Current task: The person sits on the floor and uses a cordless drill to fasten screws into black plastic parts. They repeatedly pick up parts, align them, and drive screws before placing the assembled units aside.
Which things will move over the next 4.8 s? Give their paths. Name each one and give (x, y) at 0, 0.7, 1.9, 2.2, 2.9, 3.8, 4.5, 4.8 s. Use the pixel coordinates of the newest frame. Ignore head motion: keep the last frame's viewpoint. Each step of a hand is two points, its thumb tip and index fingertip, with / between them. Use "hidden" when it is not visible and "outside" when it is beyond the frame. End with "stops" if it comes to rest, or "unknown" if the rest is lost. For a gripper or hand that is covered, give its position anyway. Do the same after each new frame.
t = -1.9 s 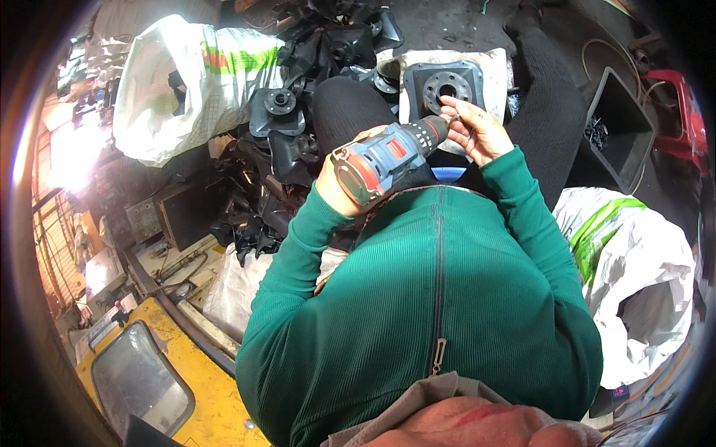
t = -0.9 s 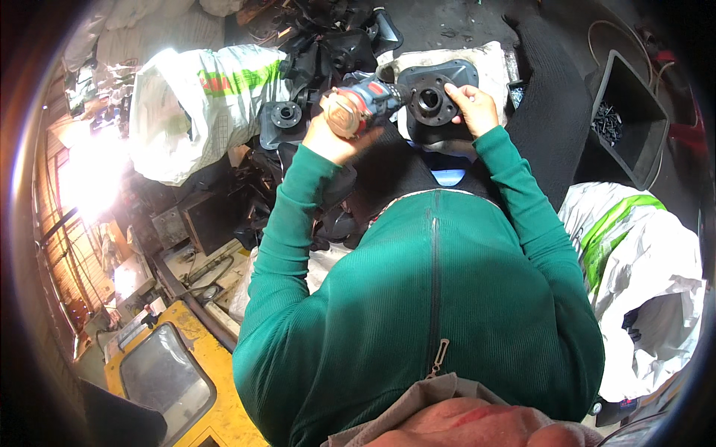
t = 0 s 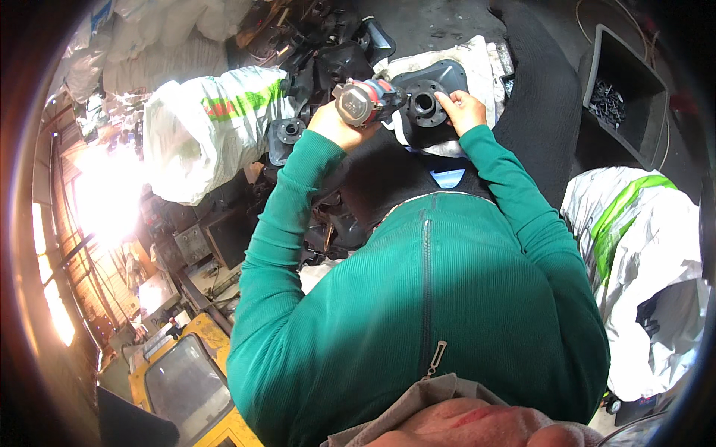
blue and red cordless drill: (367, 102) (372, 102) (374, 152) (380, 155) (390, 101) (393, 92) (399, 87) (373, 84)
left hand: (377, 132)/(367, 100) (379, 131)/(371, 104) (390, 189)/(387, 150) (394, 185)/(388, 144) (395, 127)/(389, 102) (387, 116)/(387, 97) (394, 108)/(395, 89) (363, 109)/(372, 87)
right hand: (435, 97)/(447, 106) (438, 105)/(454, 117) (462, 124)/(452, 125) (456, 113)/(446, 117) (439, 103)/(439, 91) (431, 109)/(427, 96) (439, 105)/(437, 95) (430, 100)/(432, 89)

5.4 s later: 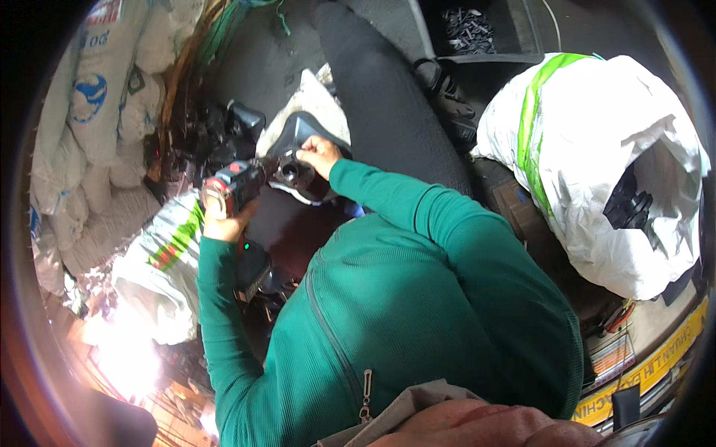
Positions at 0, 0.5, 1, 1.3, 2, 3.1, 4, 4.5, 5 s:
blue and red cordless drill: (235, 183) (244, 183) (257, 192) (259, 188) (261, 178) (283, 255) (327, 247) stops
left hand: (252, 205)/(240, 179) (260, 205)/(251, 180) (272, 214)/(258, 194) (272, 209)/(261, 193) (269, 204)/(258, 184) (298, 279)/(272, 252) (328, 169)/(285, 135) (329, 160)/(289, 136) (329, 163)/(291, 137)
right hand: (296, 156)/(302, 152) (301, 146)/(302, 149) (304, 139)/(297, 137) (306, 137)/(301, 138) (303, 136)/(303, 137) (330, 167)/(332, 178) (310, 124)/(317, 120) stops

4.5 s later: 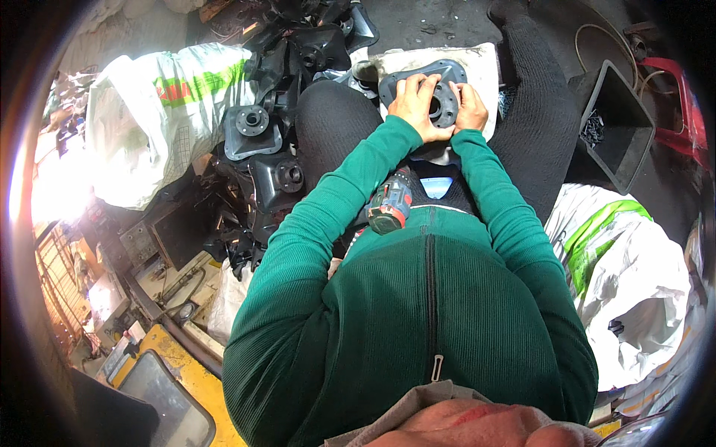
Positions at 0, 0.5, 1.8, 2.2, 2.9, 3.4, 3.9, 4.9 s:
blue and red cordless drill: (390, 203) (390, 203) (358, 193) (360, 193) (364, 149) (376, 141) (381, 148) (406, 199)
left hand: (450, 127)/(439, 76) (448, 129)/(441, 79) (376, 225)/(370, 192) (374, 224)/(371, 192) (374, 181)/(363, 147) (376, 178)/(371, 140) (383, 162)/(377, 136) (412, 224)/(418, 173)
right hand: (452, 85)/(457, 87) (451, 85)/(457, 88) (465, 144)/(453, 139) (459, 144)/(446, 146) (448, 101)/(450, 102) (438, 107)/(440, 109) (438, 110)/(440, 112) (478, 133)/(472, 104)

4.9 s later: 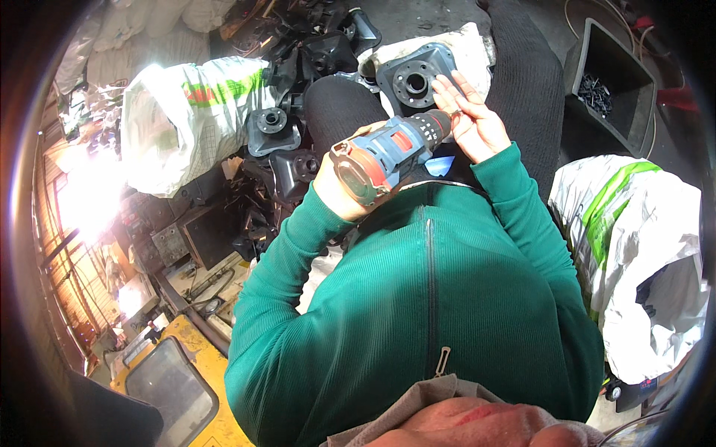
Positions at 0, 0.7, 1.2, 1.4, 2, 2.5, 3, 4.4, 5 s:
blue and red cordless drill: (386, 154) (374, 133) (383, 116) (386, 121) (381, 113) (335, 141) (338, 150) (374, 158) (370, 95)
left hand: (398, 181)/(395, 130) (393, 159)/(381, 115) (391, 133)/(387, 103) (397, 125)/(395, 92) (392, 126)/(388, 102) (362, 161)/(355, 138) (364, 165)/(348, 142) (375, 171)/(363, 116) (382, 109)/(372, 81)
right hand: (461, 99)/(453, 75) (468, 85)/(463, 81) (435, 84)/(433, 83) (434, 85)/(432, 85) (426, 87)/(427, 85) (522, 87)/(521, 84) (525, 80)/(525, 83) (433, 79)/(427, 84) (434, 57)/(427, 58)

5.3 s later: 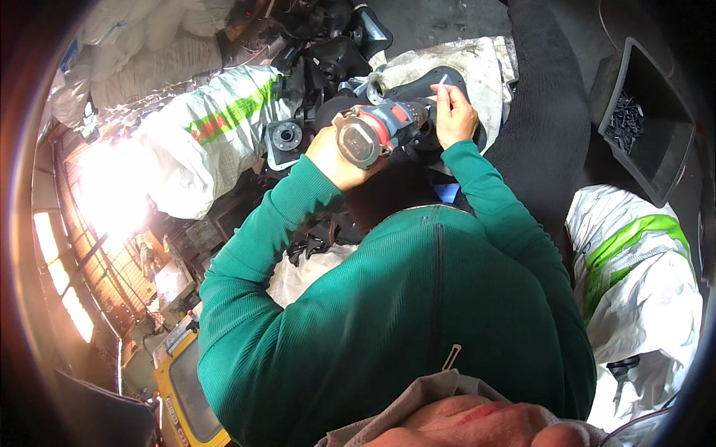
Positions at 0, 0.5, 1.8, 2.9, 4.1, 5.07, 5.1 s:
blue and red cordless drill: (377, 131) (382, 147) (387, 207) stops
black plastic housing with round flange: (431, 111) (432, 108) (284, 152) (196, 164) hidden hidden hidden
black plastic housing with round flange: (288, 142) (288, 142) hidden (203, 155) hidden hidden hidden
black square plastic housing: hidden hidden hidden hidden (433, 139) (428, 125) (426, 125)
black round flange with holes: hidden hidden hidden hidden (470, 159) (422, 134) (422, 134)
left hand: (379, 158)/(375, 126) (385, 162)/(384, 126) (293, 158)/(288, 157) (195, 176)/(186, 169) (414, 101)/(440, 106) (401, 132)/(389, 113) (396, 131)/(379, 110)

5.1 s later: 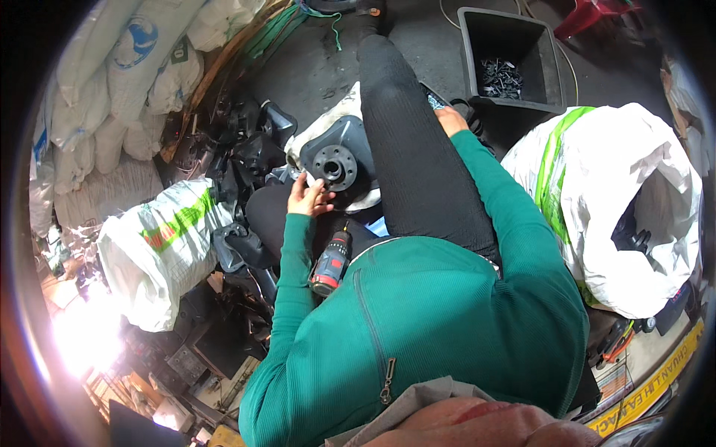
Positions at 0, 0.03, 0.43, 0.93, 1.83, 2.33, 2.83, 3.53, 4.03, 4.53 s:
blue and red cordless drill: (331, 264) (331, 264) (331, 264) (331, 264) (343, 255) (283, 241) (304, 247) (320, 261) (277, 221) (277, 191)
black round flange with holes: (333, 169) (333, 168) (336, 159) (336, 159) (336, 159) (336, 159) (336, 159) (336, 159) (342, 154) (336, 157)
handful of small metal screws: hidden hidden hidden hidden (460, 83) (379, 179) (381, 201) (383, 207) hidden hidden
left hand: (321, 182)/(308, 174) (316, 183)/(299, 175) (303, 180)/(284, 173) (292, 234)/(278, 220) (336, 277)/(323, 248) (300, 281)/(282, 258) (317, 275)/(303, 254) (327, 282)/(311, 250) (295, 244)/(270, 221) (288, 217)/(273, 191)
right hand: (435, 119)/(434, 115) (430, 117)/(430, 113) (422, 104)/(425, 98) (451, 90)/(455, 92) (460, 66)/(449, 69) (364, 165)/(347, 159) (366, 186)/(359, 187) (362, 189)/(358, 198) (360, 137)/(368, 142) (344, 146)/(354, 151)

